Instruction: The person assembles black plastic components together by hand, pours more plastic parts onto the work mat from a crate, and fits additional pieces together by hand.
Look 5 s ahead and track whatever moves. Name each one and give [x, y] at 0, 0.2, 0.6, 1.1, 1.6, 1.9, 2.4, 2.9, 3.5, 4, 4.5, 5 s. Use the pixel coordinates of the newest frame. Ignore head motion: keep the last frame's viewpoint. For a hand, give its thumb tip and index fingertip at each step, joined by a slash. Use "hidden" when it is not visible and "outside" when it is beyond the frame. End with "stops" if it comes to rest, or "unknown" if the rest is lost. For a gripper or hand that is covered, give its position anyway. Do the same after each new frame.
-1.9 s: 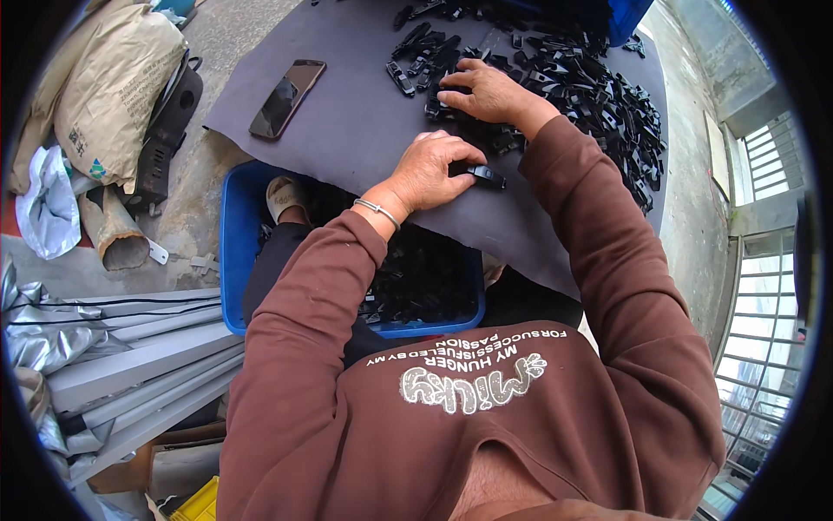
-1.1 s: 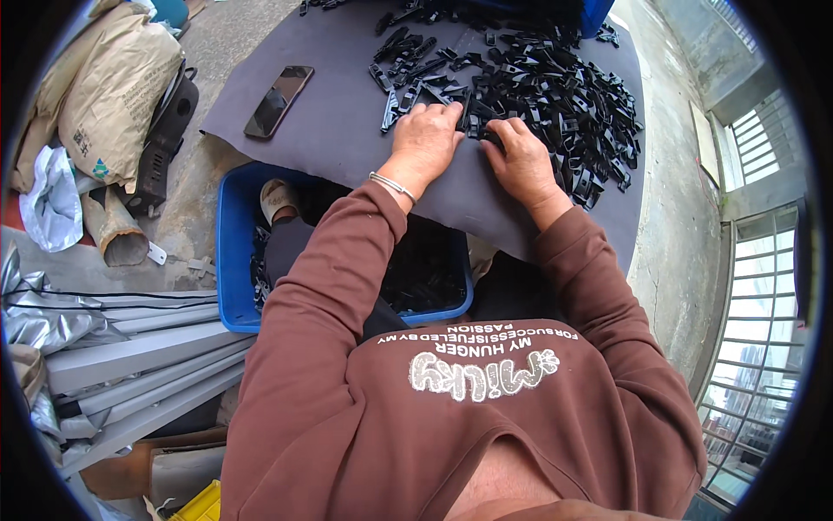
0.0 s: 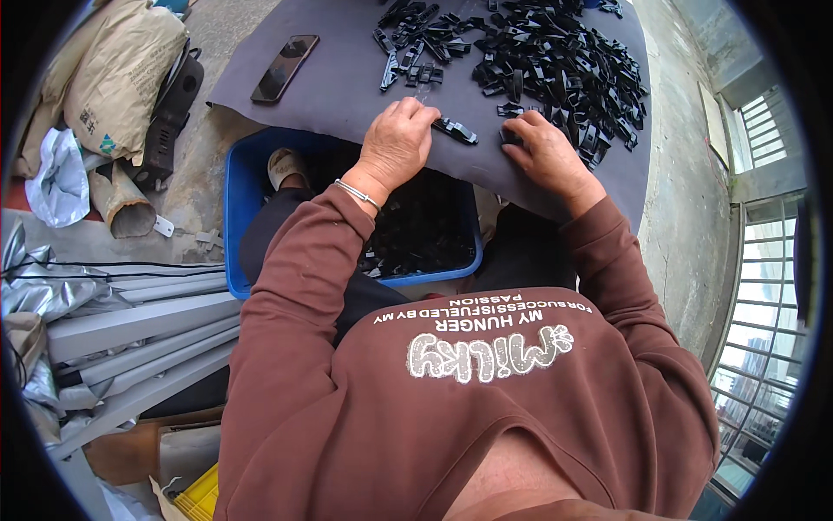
black plastic clip: [389, 72] [389, 72] [389, 72] [389, 72] [389, 72] [389, 72] [389, 72] [391, 103] stops
black plastic clip: [410, 59] [410, 59] [410, 59] [410, 59] [410, 59] [410, 59] [410, 59] [410, 59] [410, 59] [409, 51] [411, 102] [399, 106]
left hand: [435, 132]/[437, 118] [451, 145]/[454, 128] [435, 135]/[438, 114] [437, 136]/[440, 116] [436, 137]/[440, 118] [435, 135]/[439, 118] [388, 88]/[378, 74] [385, 102]/[392, 82] [404, 116]/[405, 86] [401, 73]/[413, 60] [392, 106]/[395, 91] [392, 108]/[396, 91]
right hand: [506, 147]/[505, 128] [503, 151]/[502, 134] [474, 144]/[471, 126] [459, 134]/[456, 122] [463, 139]/[462, 126] [464, 140]/[462, 127] [442, 94]/[431, 80] [464, 102]/[463, 92] [419, 120]/[422, 109] [439, 84]/[443, 71] [453, 109]/[455, 99] [417, 111]/[419, 101]

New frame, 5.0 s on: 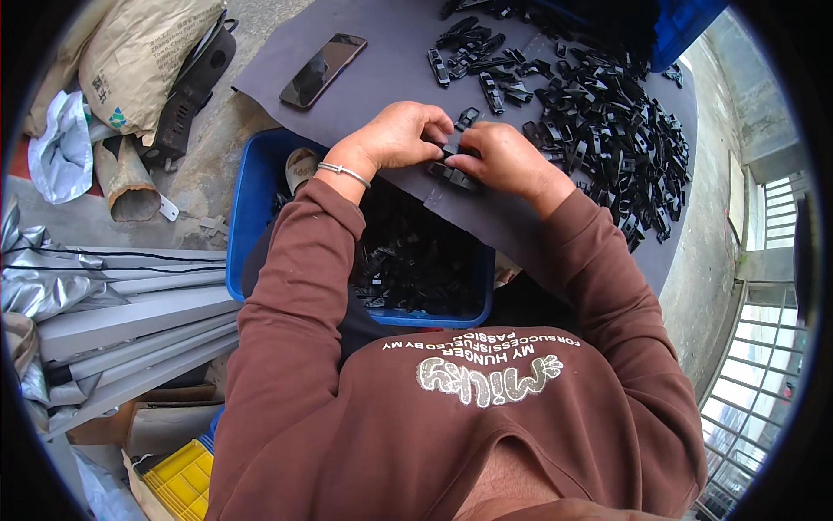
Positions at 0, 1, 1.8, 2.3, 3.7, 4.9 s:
black plastic clip: [449, 147] [455, 168] stops
black plastic clip: hidden [461, 127] [436, 159] stops
black plastic clip: [491, 92] [491, 92] [480, 112] [441, 116] [461, 144] [461, 144]
left hand: [437, 140]/[446, 122] [435, 130]/[441, 115] [461, 107]/[473, 90] [421, 120]/[423, 106] [452, 86]/[455, 65] [431, 126]/[453, 92]
right hand: [464, 151]/[469, 139] [476, 135]/[480, 123] [499, 107]/[502, 92] [486, 127]/[494, 111] [500, 112]/[500, 104] [466, 128]/[471, 117]

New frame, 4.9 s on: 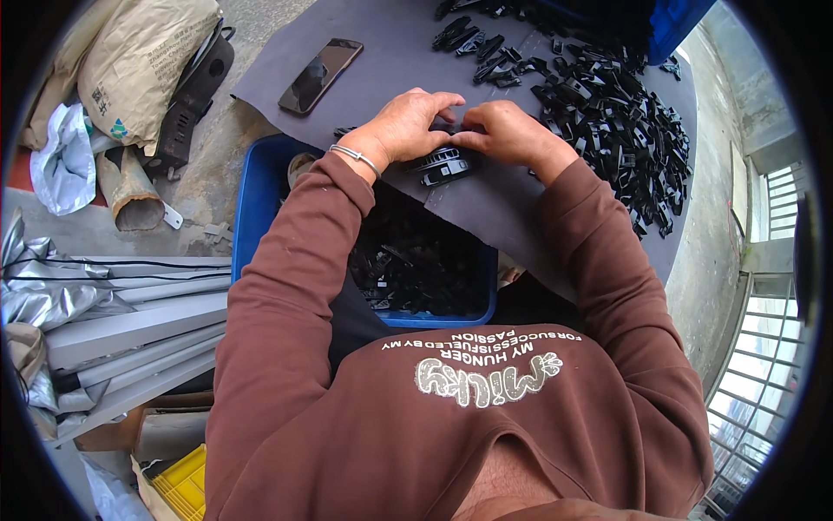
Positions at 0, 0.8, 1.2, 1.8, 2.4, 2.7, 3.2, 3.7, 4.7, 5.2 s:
black plastic clip: [445, 126] [456, 118] [453, 113] [462, 130] [461, 141] stops
black plastic clip: hidden hidden hidden hidden hidden [463, 82] [475, 117] [477, 124] [462, 150] [462, 150]
black plastic clip: hidden hidden hidden hidden hidden [493, 47] [493, 47] [493, 47] [495, 70] [464, 123]
left hand: [432, 128]/[453, 92] [449, 116]/[448, 103] [454, 124]/[450, 110] [448, 133]/[451, 108] [470, 79]/[472, 60] [440, 89]/[455, 70] [454, 108]/[489, 100] [456, 127]/[471, 106] [482, 81]/[488, 59] [442, 133]/[450, 122]
right hand: [467, 128]/[472, 117] [502, 126]/[494, 115] [495, 118]/[504, 100] [487, 130]/[486, 117] [496, 93]/[494, 81] [512, 111]/[507, 100] [502, 123]/[504, 110] [502, 128]/[504, 113] [522, 92]/[514, 83] [536, 187]/[531, 175]

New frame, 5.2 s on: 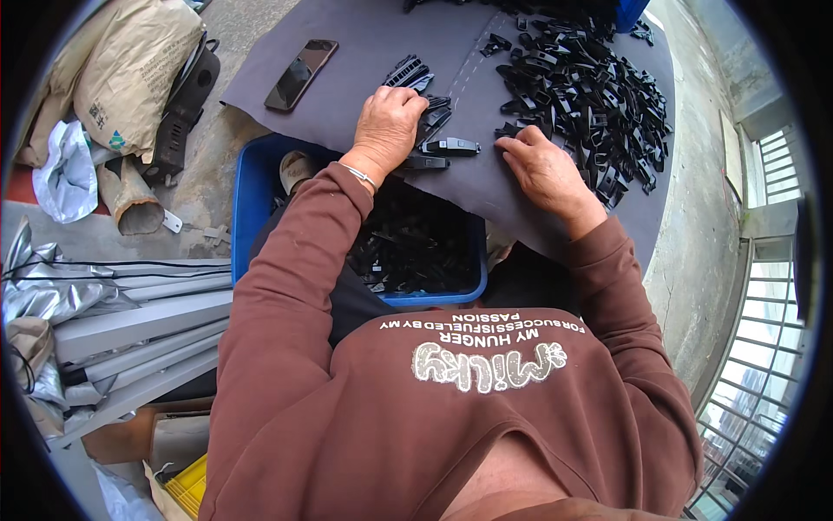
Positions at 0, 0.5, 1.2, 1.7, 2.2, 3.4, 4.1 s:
black plastic clip: [435, 104] [456, 149] [464, 160] [454, 159] hidden hidden hidden
black plastic clip: hidden hidden hidden hidden [430, 114] [430, 144] [434, 157]
black plastic clip: hidden hidden hidden hidden [417, 79] [417, 79] [440, 85]
left hand: [416, 116]/[423, 105] [434, 154]/[441, 146] [441, 156]/[454, 128] [441, 156]/[453, 125] [439, 122]/[435, 104] [433, 138]/[443, 110] [424, 108]/[427, 95]
right hand: [510, 156]/[504, 146] [495, 146]/[491, 137] [492, 160]/[493, 144] [473, 160]/[475, 145] [504, 147]/[501, 132] [461, 152]/[463, 137] [513, 108]/[506, 98]

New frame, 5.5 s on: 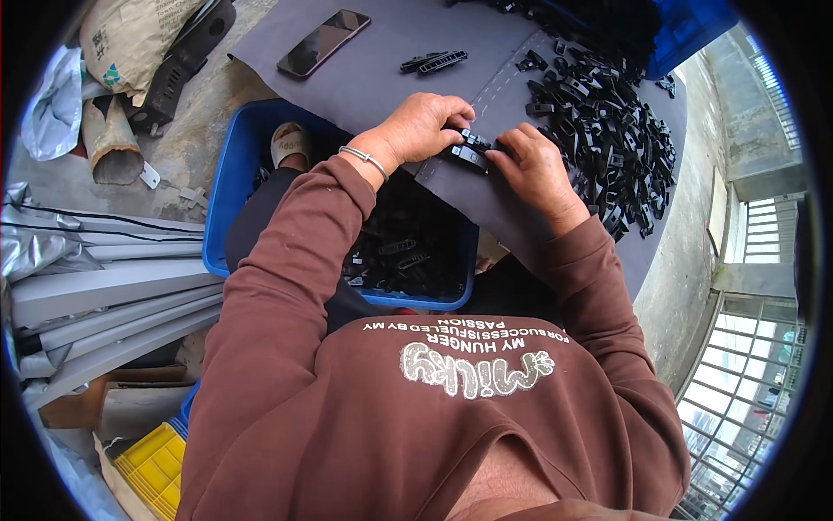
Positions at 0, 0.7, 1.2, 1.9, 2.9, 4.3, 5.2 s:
black plastic clip: hidden [476, 84] [469, 92] [476, 134] [475, 144] stops
black plastic clip: hidden hidden [466, 79] [466, 79] [472, 75] [496, 109] [493, 126]
left hand: [457, 136]/[467, 116] [459, 94]/[466, 76] [455, 103]/[459, 83] [461, 133]/[466, 119] [454, 90]/[456, 68] [476, 116]/[486, 95] [473, 130]/[489, 105]
right hand: [485, 151]/[495, 140] [536, 133]/[540, 117] [524, 158]/[534, 153] [505, 148]/[511, 133] [527, 114]/[534, 105] [517, 150]/[525, 140] [490, 139]/[498, 132]

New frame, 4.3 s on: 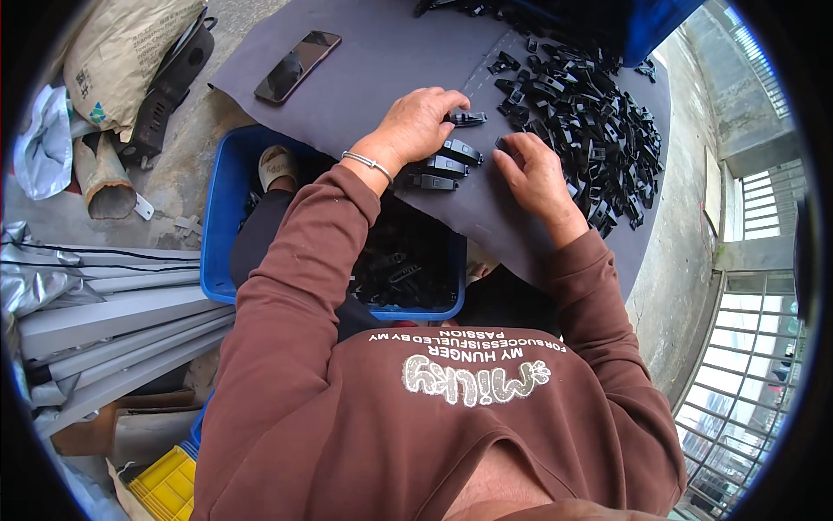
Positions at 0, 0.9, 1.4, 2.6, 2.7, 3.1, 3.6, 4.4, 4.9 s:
black plastic clip: [465, 119] [463, 136] [453, 140] hidden hidden hidden hidden hidden hidden
left hand: [453, 125]/[461, 103] [451, 139]/[465, 113] [455, 142]/[457, 108] outside/[177, 492] unknown
right hand: [496, 155]/[504, 144] [468, 146]/[476, 139] [525, 204]/[526, 190] [523, 191]/[524, 186] [528, 188]/[528, 184] [523, 210]/[523, 204] [530, 210]/[530, 202] [539, 219]/[539, 214] [541, 215]/[541, 208]

